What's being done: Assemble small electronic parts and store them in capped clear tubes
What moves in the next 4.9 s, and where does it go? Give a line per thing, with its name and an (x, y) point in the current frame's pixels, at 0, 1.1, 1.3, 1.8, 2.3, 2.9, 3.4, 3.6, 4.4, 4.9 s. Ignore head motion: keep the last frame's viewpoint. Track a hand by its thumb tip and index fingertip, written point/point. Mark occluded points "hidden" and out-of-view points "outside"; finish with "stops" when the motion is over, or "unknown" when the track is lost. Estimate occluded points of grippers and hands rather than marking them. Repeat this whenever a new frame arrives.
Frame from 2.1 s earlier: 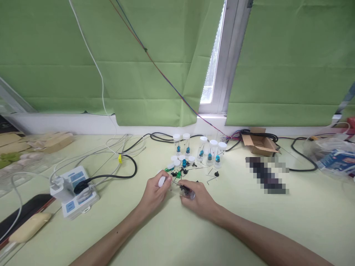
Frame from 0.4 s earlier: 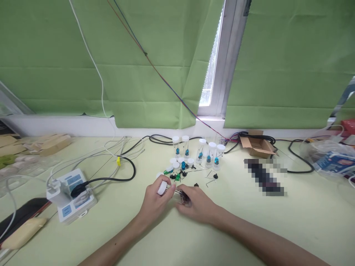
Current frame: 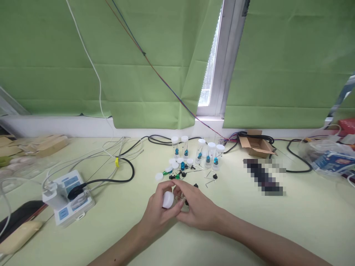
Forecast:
white-capped clear tube with black part: (174, 199) (226, 162) (229, 163) (226, 160) (226, 160) (224, 159) (220, 158) (219, 158) (215, 155) (212, 154)
white-capped clear tube with teal part: (217, 157) (217, 157) (217, 157) (217, 157) (217, 157) (215, 157) (212, 155) (211, 155) (208, 153) (206, 151)
white-capped clear tube with teal part: (209, 155) (209, 155) (209, 155) (209, 155) (209, 155) (208, 155) (205, 154) (204, 154) (200, 152) (199, 151)
white-capped clear tube with teal part: (200, 151) (200, 151) (200, 151) (200, 151) (200, 151) (200, 151) (199, 151) (198, 151) (195, 150) (193, 151)
right hand: (178, 211)/(167, 189) (224, 158)/(226, 153) (228, 157)/(228, 152) (224, 159)/(225, 150) (221, 169)/(220, 161) (217, 169)/(216, 163) (213, 167)/(214, 163) (212, 166)/(213, 163) (208, 163)/(210, 161) (208, 161)/(209, 160)

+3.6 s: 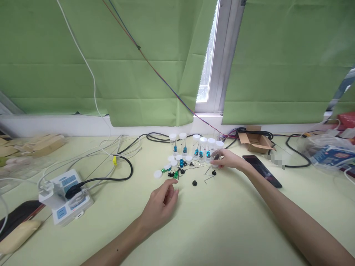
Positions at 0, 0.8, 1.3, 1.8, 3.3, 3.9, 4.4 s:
white-capped clear tube with black part: (217, 154) (214, 152) (211, 151) stops
empty clear tube: hidden hidden hidden hidden (220, 146) (214, 146) (183, 175)
white round cap: (157, 174) (157, 174) (157, 174) (157, 174) hidden hidden (173, 184)
left hand: (175, 192)/(178, 185) (176, 192)/(179, 186) (176, 191)/(179, 187) (176, 192)/(179, 188) (167, 175)/(165, 166) (176, 188)/(175, 170) (181, 191)/(180, 174)
right hand: (210, 162)/(212, 160) (207, 160)/(208, 157) (206, 158)/(208, 156) (218, 157)/(217, 155) (219, 149)/(223, 149) (206, 146)/(211, 143) (181, 182)/(179, 171)

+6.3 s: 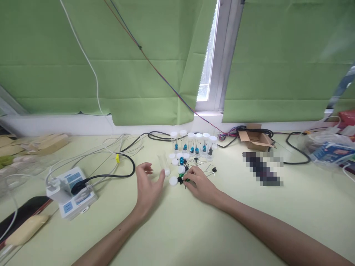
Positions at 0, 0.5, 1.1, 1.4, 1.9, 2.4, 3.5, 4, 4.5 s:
small black plastic part: (180, 180) (181, 180) (181, 184) (180, 182) (180, 182) (181, 186) stops
left hand: (163, 170)/(151, 165) (180, 183)/(182, 177) (180, 185)/(183, 186) (179, 184)/(182, 181) (180, 184)/(183, 182) (181, 187)/(186, 185) (183, 190)/(186, 188) stops
right hand: (186, 183)/(182, 182) (187, 181)/(182, 181) (189, 180)/(184, 179) (191, 176)/(186, 175) (189, 180)/(185, 176) (191, 180)/(188, 177) (201, 167)/(193, 163) (201, 166)/(196, 166) (205, 167)/(197, 167)

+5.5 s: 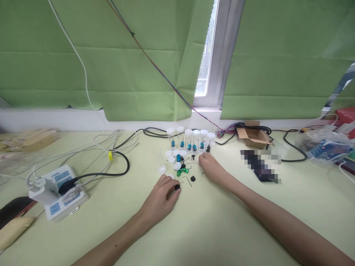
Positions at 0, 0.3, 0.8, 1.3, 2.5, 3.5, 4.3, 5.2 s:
thin bent metal pin: (192, 163) (194, 163) (186, 170) (181, 185) (181, 185) (175, 173) (174, 173) (172, 175)
left hand: (179, 188)/(182, 188) (179, 189)/(182, 188) (177, 185)/(180, 183) (176, 185)/(179, 186) (182, 190)/(188, 190) (178, 184)/(178, 181) (179, 183)/(179, 182) (172, 173)/(179, 180)
right hand: (203, 163)/(200, 165) (202, 163)/(199, 166) (187, 170)/(190, 172) (181, 185)/(184, 181) (182, 187)/(184, 183) (186, 182)/(183, 183) (185, 183)/(185, 186) (182, 178)/(182, 182)

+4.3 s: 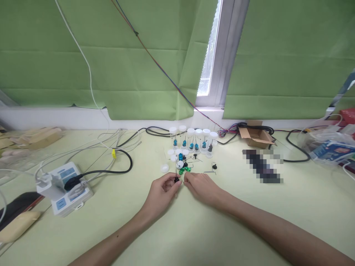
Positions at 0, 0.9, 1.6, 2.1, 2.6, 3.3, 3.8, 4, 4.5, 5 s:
small black plastic part: (176, 180) (176, 181) (180, 186) (182, 187) (182, 187) (183, 188) (182, 189) (182, 187) stops
left hand: (182, 181)/(181, 179) (175, 171)/(181, 177) (180, 178)/(183, 184) (183, 181)/(185, 186) (183, 181)/(186, 186) (183, 181)/(186, 186) (183, 181)/(187, 187) (183, 181)/(186, 187) (183, 178)/(184, 184) (183, 179)/(185, 184)
right hand: (187, 181)/(187, 184) (184, 176)/(184, 180) (183, 178)/(182, 182) (183, 179)/(183, 183) (182, 181)/(182, 184) (181, 180)/(182, 182) (180, 179)/(182, 181) (184, 170)/(187, 177) (189, 176)/(186, 176) (192, 179)/(187, 179)

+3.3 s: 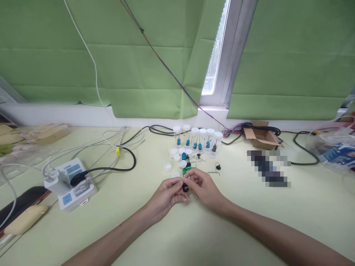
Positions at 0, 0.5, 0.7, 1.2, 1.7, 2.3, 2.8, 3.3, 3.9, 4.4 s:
right hand: (184, 179)/(185, 182) (183, 178)/(186, 180) (187, 170)/(190, 176) (192, 176)/(189, 175) (195, 179)/(190, 179) (194, 177)/(193, 181) (192, 168)/(194, 171) (189, 164)/(195, 167) (189, 167)/(194, 170) (188, 169)/(193, 172)

